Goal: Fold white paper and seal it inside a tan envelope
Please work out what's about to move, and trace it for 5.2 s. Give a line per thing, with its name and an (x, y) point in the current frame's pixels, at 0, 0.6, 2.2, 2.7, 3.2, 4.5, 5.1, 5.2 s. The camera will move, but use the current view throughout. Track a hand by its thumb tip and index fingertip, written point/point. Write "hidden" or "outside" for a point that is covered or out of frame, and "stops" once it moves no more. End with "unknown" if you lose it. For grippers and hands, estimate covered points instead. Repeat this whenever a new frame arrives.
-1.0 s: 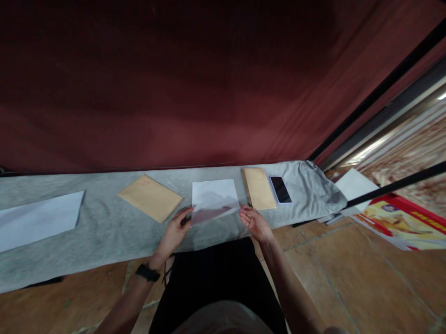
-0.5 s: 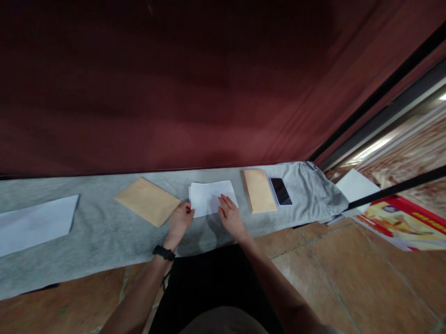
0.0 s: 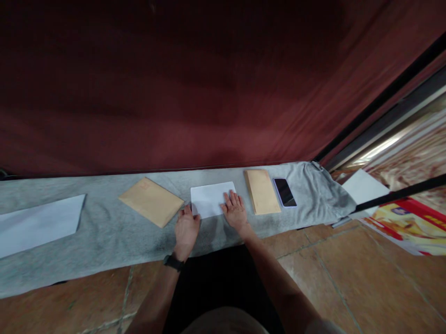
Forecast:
white sheet of paper: (213, 199) (213, 200) (217, 219) (212, 217) (216, 215) (228, 212) (230, 226) (232, 225)
right hand: (222, 205)/(225, 194) (213, 199)/(214, 189) (224, 223)/(222, 211) (220, 215)/(224, 203) (217, 243)/(216, 226) (227, 228)/(230, 214) (233, 218)/(231, 209) (232, 218)/(232, 216)

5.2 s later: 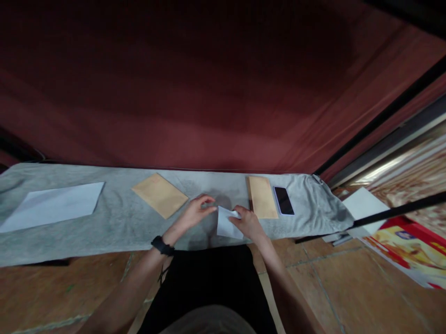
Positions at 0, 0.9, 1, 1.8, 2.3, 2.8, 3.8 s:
white sheet of paper: (230, 224) (229, 224) (228, 228) (227, 225) (228, 222) (224, 222) (217, 225)
tan envelope: (160, 195) (184, 210) stops
left hand: (211, 209)/(212, 204) (206, 232)/(210, 212) (200, 236)/(205, 209) (197, 239)/(213, 208) stops
right hand: (231, 217)/(231, 216) (240, 226)/(241, 225) (238, 229)/(240, 228) (237, 223)/(235, 222) (238, 222)/(237, 220) (238, 226)/(237, 221) (220, 223)/(218, 230)

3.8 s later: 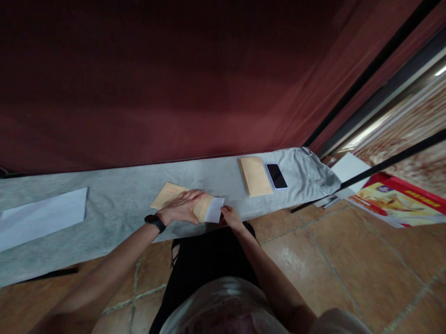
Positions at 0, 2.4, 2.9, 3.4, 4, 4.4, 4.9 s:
tan envelope: (181, 201) (185, 202) (187, 200) (191, 198) (192, 195) (191, 196) (206, 191)
left hand: (196, 224)/(207, 194) (166, 191)/(166, 181) (169, 189)/(169, 180) (176, 180)/(177, 173) (217, 223)/(219, 207) (208, 221)/(216, 212) (206, 221)/(215, 214)

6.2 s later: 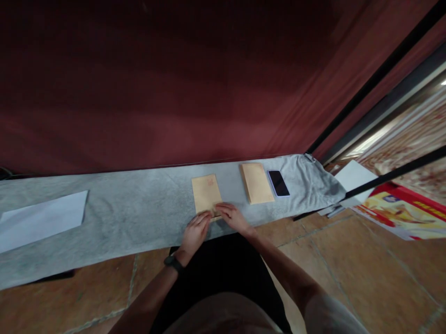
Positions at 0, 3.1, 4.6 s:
tan envelope: (208, 198) (218, 194) (219, 195)
left hand: (208, 222)/(214, 218) (210, 213)/(208, 203) (210, 215)/(207, 206)
right hand: (220, 213)/(213, 209) (217, 208)/(211, 207) (215, 230)/(211, 215)

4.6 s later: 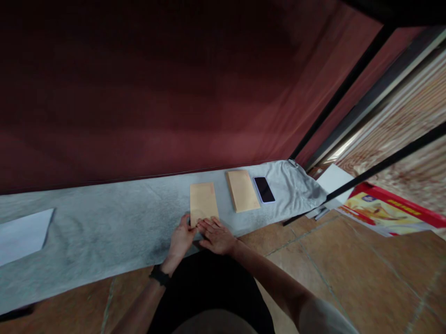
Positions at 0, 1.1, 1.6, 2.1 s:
tan envelope: (203, 205) (242, 189) stops
smartphone in lavender case: (264, 189) (262, 187) (261, 185) (236, 221)
left hand: (195, 227)/(191, 217) (239, 205)/(235, 203) (236, 202)/(229, 201) unknown
right hand: (199, 244)/(196, 228) (263, 196)/(271, 191) (260, 195)/(269, 189) (234, 235)/(244, 215)

